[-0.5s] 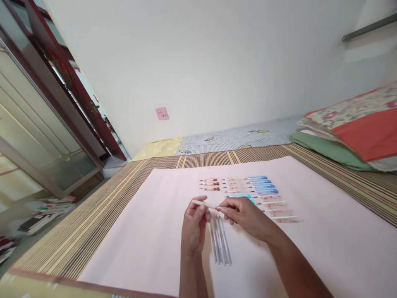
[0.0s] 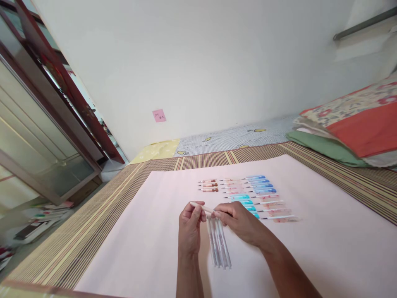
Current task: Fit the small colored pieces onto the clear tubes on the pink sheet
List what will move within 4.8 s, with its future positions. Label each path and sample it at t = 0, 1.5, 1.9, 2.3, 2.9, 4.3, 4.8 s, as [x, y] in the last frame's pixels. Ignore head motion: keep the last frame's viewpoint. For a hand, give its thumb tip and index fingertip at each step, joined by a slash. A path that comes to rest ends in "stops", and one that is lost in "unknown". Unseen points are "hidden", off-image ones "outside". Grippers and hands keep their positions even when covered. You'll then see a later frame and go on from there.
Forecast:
thin white pen tube with black tip: [205, 209] [211, 208] [212, 209] hidden hidden [212, 211] [209, 225]
slim beige pen sleeve: hidden hidden [194, 207] [205, 211] [201, 206] [189, 207] [194, 207]
left hand: [200, 204]/[203, 204] [204, 204]/[207, 205] [197, 201]/[198, 211] [202, 201]/[201, 209] [204, 202]/[204, 204] [186, 208]/[187, 207] [191, 206]/[194, 207]
right hand: [215, 212]/[225, 225] [217, 213]/[219, 219] [219, 212]/[221, 216] [220, 202]/[222, 209] [219, 210]/[229, 216] [220, 214]/[227, 219] [216, 227]/[226, 227]

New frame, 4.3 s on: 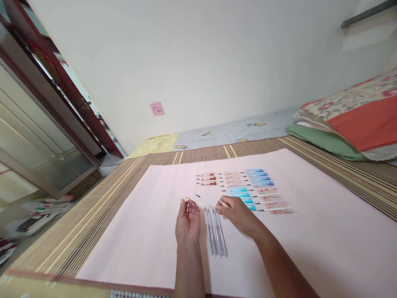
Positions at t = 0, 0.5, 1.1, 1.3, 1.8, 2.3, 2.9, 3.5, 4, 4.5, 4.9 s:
thin white pen tube with black tip: [210, 204] [207, 218] [211, 218] [214, 220] [219, 224] [221, 226] [218, 223] [218, 226] [207, 224] [197, 220] [196, 221]
slim beige pen sleeve: [187, 200] [192, 200] [203, 198] [205, 198] [209, 200] [210, 201] [202, 198] [205, 200] [210, 196] [208, 188] [208, 187]
left hand: [184, 201]/[185, 200] [189, 199]/[192, 200] [199, 196]/[203, 200] [200, 195]/[202, 199] [204, 195]/[206, 200] [208, 195]/[209, 203] [199, 196]/[203, 199] [210, 196]/[207, 202] [193, 194]/[195, 197] [183, 200]/[183, 199] [182, 200]/[181, 199]
right hand: [217, 206]/[224, 212] [214, 219]/[223, 219] [207, 200]/[212, 209] [213, 197]/[220, 206] [216, 202]/[227, 209] [215, 202]/[225, 207] [217, 196]/[220, 204] [215, 199]/[214, 199] [216, 190]/[216, 193] [216, 187]/[214, 186] [215, 185]/[215, 185]

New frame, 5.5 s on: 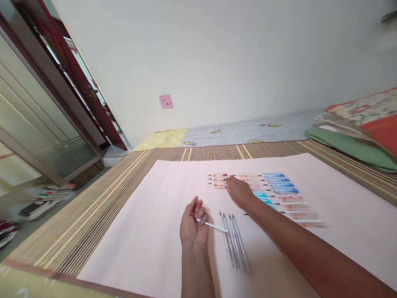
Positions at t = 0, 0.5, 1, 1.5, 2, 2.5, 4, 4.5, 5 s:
thin white pen tube with black tip: [212, 225] [210, 225] [214, 218] [223, 199] [218, 194] [218, 192] hidden hidden hidden
right hand: [227, 186]/[227, 185] [220, 195]/[224, 203] [218, 219]/[220, 224] [226, 195]/[226, 199] [223, 191]/[221, 191] [222, 190]/[221, 189] [209, 186]/[208, 187] [208, 189]/[207, 190] [201, 204]/[199, 204]

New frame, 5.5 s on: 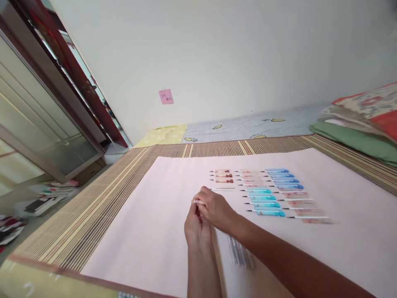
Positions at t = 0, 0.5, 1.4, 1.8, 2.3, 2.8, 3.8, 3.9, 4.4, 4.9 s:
right hand: [201, 200]/[197, 203] [229, 186]/[229, 187] [228, 182]/[228, 183] [228, 182]/[227, 182] [225, 187]/[224, 189] [226, 185]/[227, 184] [233, 181]/[234, 184] [231, 183]/[232, 186] [228, 183]/[230, 184] [228, 183]/[229, 184]

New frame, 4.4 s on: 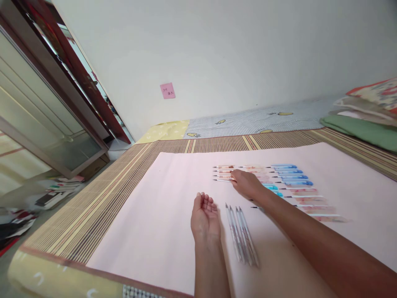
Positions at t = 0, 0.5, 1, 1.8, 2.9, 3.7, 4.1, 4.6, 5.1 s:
small brown and peach pen piece: hidden hidden hidden hidden [232, 196] [228, 196] [228, 200] [229, 183] [226, 182]
left hand: [201, 193]/[202, 195] [201, 194]/[203, 195] [201, 193]/[204, 195] [208, 190]/[210, 191] [230, 191]/[229, 191] [219, 190]/[214, 188] [224, 192]/[219, 188] [201, 192]/[201, 190] [202, 191]/[203, 190]
right hand: [232, 179]/[233, 180] [232, 179]/[233, 180] [226, 182]/[218, 180] [234, 173]/[236, 179] [240, 198]/[235, 198] [235, 202]/[232, 195] [235, 203]/[231, 205] [238, 181]/[234, 183] [234, 181]/[232, 183]

